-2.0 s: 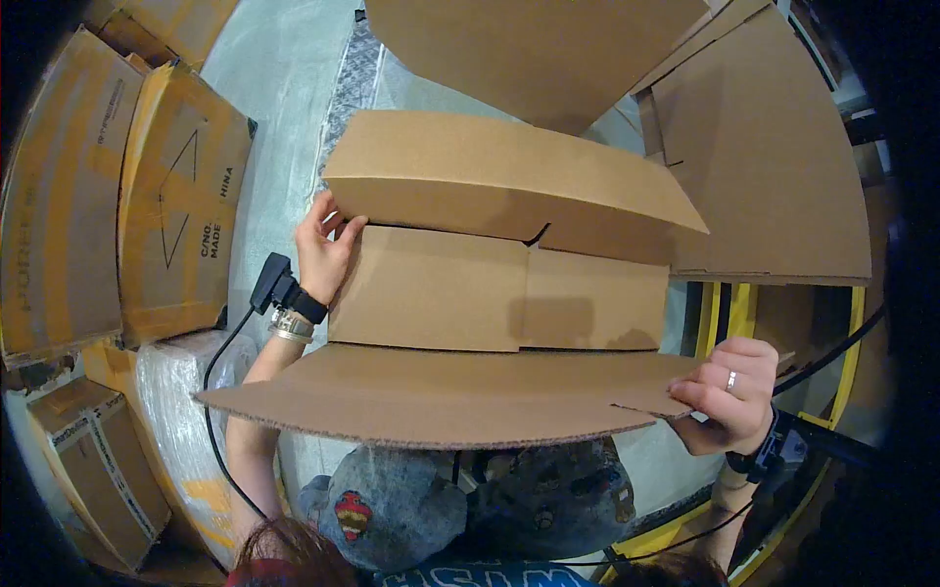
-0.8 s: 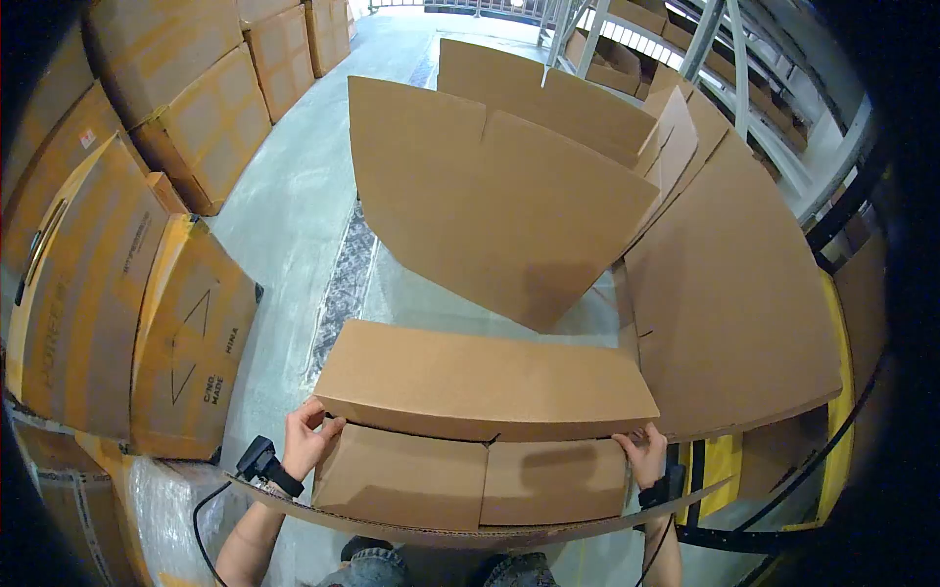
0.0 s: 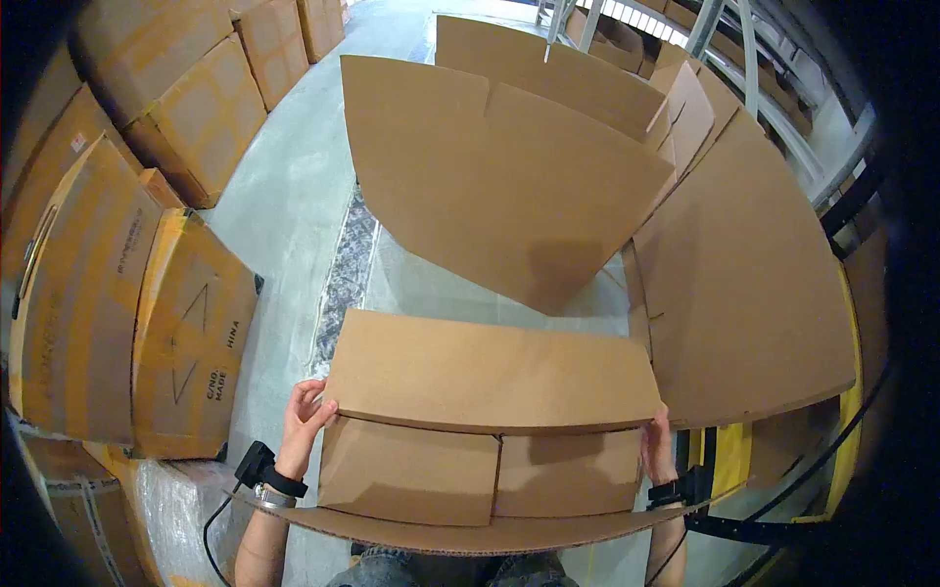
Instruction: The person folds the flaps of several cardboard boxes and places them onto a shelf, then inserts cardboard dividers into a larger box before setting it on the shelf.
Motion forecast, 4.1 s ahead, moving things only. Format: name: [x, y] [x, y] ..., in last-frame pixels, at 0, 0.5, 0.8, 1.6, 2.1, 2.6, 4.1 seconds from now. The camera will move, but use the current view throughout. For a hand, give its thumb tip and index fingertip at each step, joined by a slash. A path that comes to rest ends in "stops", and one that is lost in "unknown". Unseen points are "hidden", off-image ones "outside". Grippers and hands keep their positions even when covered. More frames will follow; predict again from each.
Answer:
brown cardboard bin box: [489, 440] [478, 443] [479, 461] [481, 443] [476, 448] [472, 453] [478, 465]
left hand: [336, 407]/[323, 385] [245, 412]/[268, 384] [222, 521]/[171, 421] [336, 517]/[323, 438] [343, 489]/[330, 450] [346, 485]/[325, 453] [330, 456]/[327, 441]
right hand: [659, 413]/[648, 395] [758, 453]/[745, 417] [676, 531]/[763, 467] [626, 513]/[656, 458] [623, 486]/[630, 450] [618, 479]/[622, 454] [621, 455]/[637, 430]

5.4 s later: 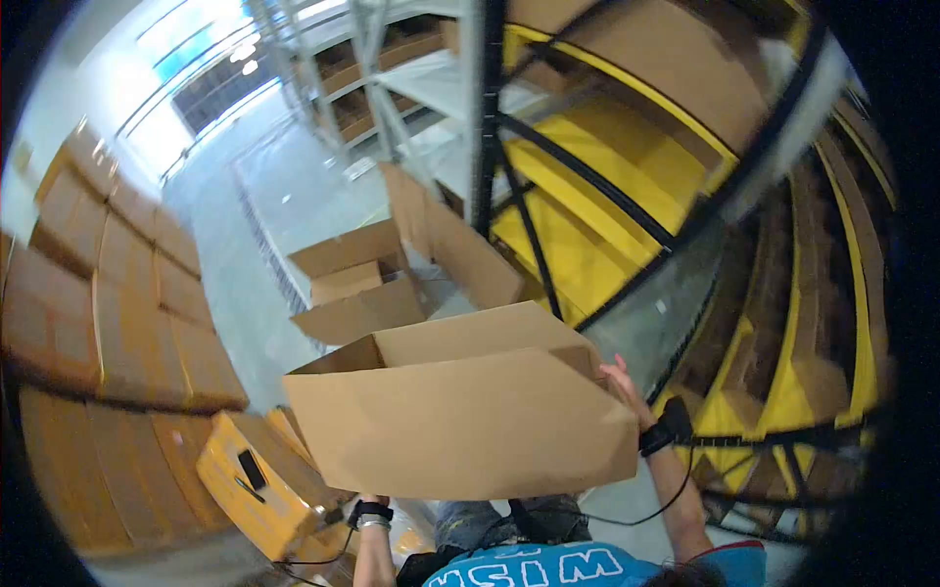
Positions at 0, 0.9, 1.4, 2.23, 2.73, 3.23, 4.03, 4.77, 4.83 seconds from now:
brown cardboard bin box: [467, 404] [739, 397] [786, 300] [699, 189] [684, 181] hidden hidden hidden hidden
left hand: [361, 467]/[359, 460] [603, 447]/[597, 446] [634, 378]/[634, 383] [581, 345]/[581, 334] [589, 357]/[583, 347] [452, 460]/[452, 444] [260, 353]/[269, 349] [199, 316]/[208, 315] [202, 317]/[211, 315]
right hand: [606, 376]/[601, 361] [794, 420]/[795, 422] [834, 386]/[831, 388] [722, 199]/[718, 205] [692, 173]/[689, 177] [665, 317]/[664, 321] [451, 289]/[451, 295] [420, 313]/[424, 319] [406, 305]/[411, 311]

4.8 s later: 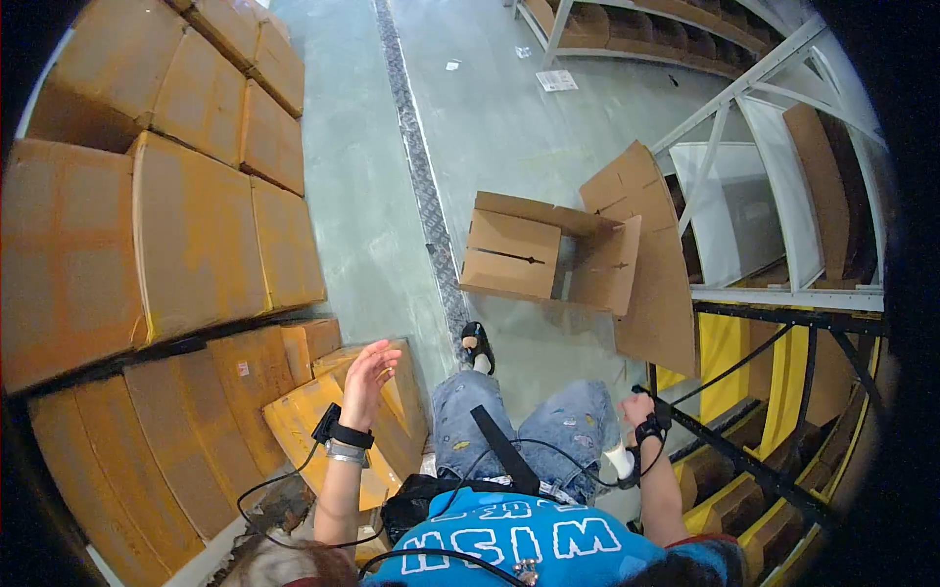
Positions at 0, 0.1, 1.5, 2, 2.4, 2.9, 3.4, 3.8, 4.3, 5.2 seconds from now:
brown cardboard box with slotted flaps: [548, 257] [548, 257] [533, 255] [541, 258] [533, 254] [527, 252] [525, 249] [528, 248] [534, 251] [551, 260]
left hand: [377, 355]/[388, 343] [379, 348]/[390, 338] [481, 265]/[466, 244] [479, 266]/[464, 248] [477, 267]/[463, 250] [478, 266]/[463, 248] [478, 265]/[464, 248] [474, 260]/[465, 246] [483, 259]/[485, 247] [495, 258]/[490, 255]
right hand: [626, 402]/[623, 407] [622, 394]/[621, 398] [529, 252]/[534, 257] [555, 241]/[547, 246] [534, 241]/[526, 249] [521, 246]/[524, 247] [512, 254]/[518, 256] [515, 253]/[517, 260] [519, 255]/[523, 265] [652, 287]/[654, 282]

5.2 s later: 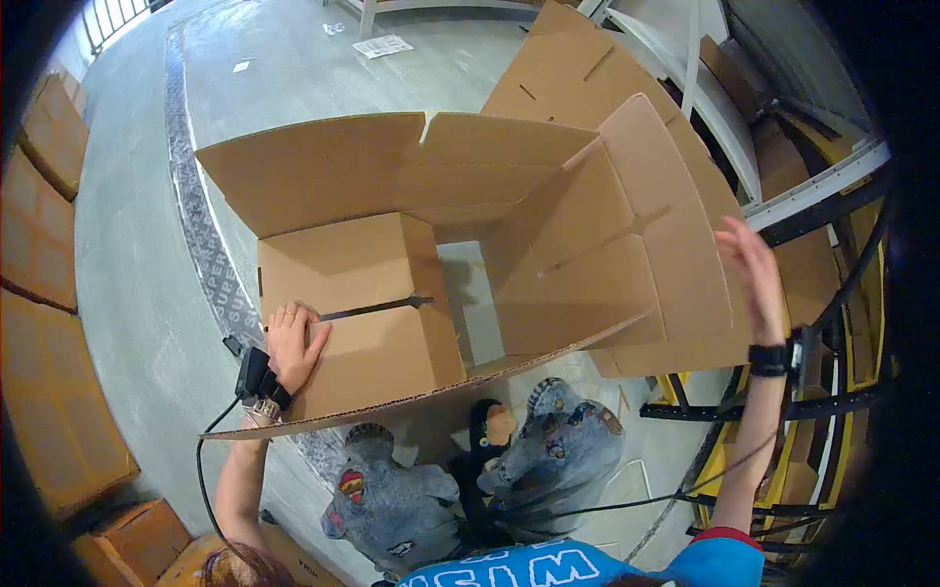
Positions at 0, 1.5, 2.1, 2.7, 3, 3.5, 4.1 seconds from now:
brown cardboard box with slotted flaps: [463, 279] [443, 328] [455, 296] [446, 301] [440, 302] [439, 284] [435, 292]
left hand: [327, 327]/[314, 322] [392, 506]/[449, 462] [459, 403]/[458, 339] [459, 193]/[468, 194] [503, 260]/[506, 239] [494, 281]/[474, 279] [481, 311]/[429, 268]
right hand: [743, 231]/[728, 224] [634, 238]/[613, 235] [640, 255]/[620, 249] [526, 286]/[525, 229] [549, 264]/[529, 227] [543, 288]/[550, 264] [524, 308]/[546, 261]

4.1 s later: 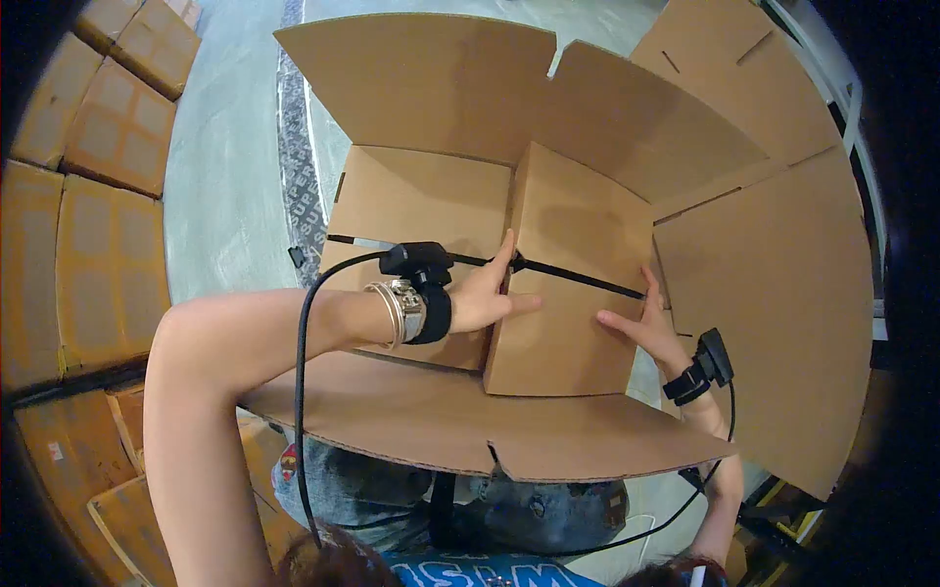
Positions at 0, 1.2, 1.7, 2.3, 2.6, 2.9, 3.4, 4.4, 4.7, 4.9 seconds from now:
brown cardboard box with slotted flaps: [502, 264] [488, 265] [489, 267] [485, 277] [486, 278] [486, 277] [490, 275] [447, 277] [443, 300] [455, 296]
left hand: [542, 307]/[504, 234] [480, 307]/[458, 270] [474, 293]/[453, 276] [469, 290]/[454, 271] [457, 316]/[472, 266] [450, 332]/[472, 280] [456, 315]/[477, 264] [204, 294]/[237, 269] [228, 358]/[232, 314] [257, 301]/[220, 256]
right hand: [601, 318]/[648, 270] [551, 334]/[530, 280] [552, 335]/[532, 281] [548, 337]/[536, 288] [526, 321]/[538, 293] [525, 312]/[541, 289] [525, 316]/[541, 293] [739, 383]/[731, 361] [710, 438]/[711, 398] [697, 367]/[744, 342]

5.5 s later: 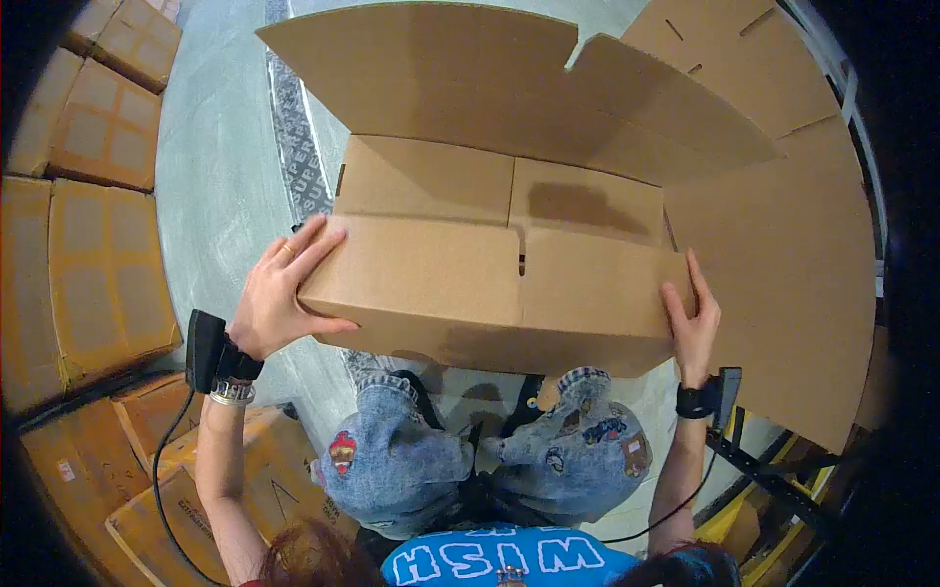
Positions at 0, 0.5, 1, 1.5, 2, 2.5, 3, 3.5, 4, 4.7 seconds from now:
brown cardboard box with slotted flaps: [507, 242] [502, 258] [492, 268] [488, 268] [498, 268] [496, 264] [489, 278] [490, 294] [480, 280] [506, 222]
left hand: [343, 325]/[338, 227] [359, 314]/[352, 254] [365, 303]/[349, 259] [368, 280]/[350, 252] [379, 255]/[335, 213] [332, 231]/[290, 193] [222, 53]/[299, 105] [240, 52]/[309, 98] [266, 168]/[314, 164] [318, 200]/[351, 170]
right hand: [663, 297]/[693, 252] [637, 350]/[650, 292] [634, 334]/[642, 302] [632, 330]/[643, 304] [586, 308]/[616, 252] [664, 287]/[706, 250] [762, 198]/[731, 221] [781, 200]/[734, 214] [746, 246]/[720, 236] [722, 247]/[693, 224]

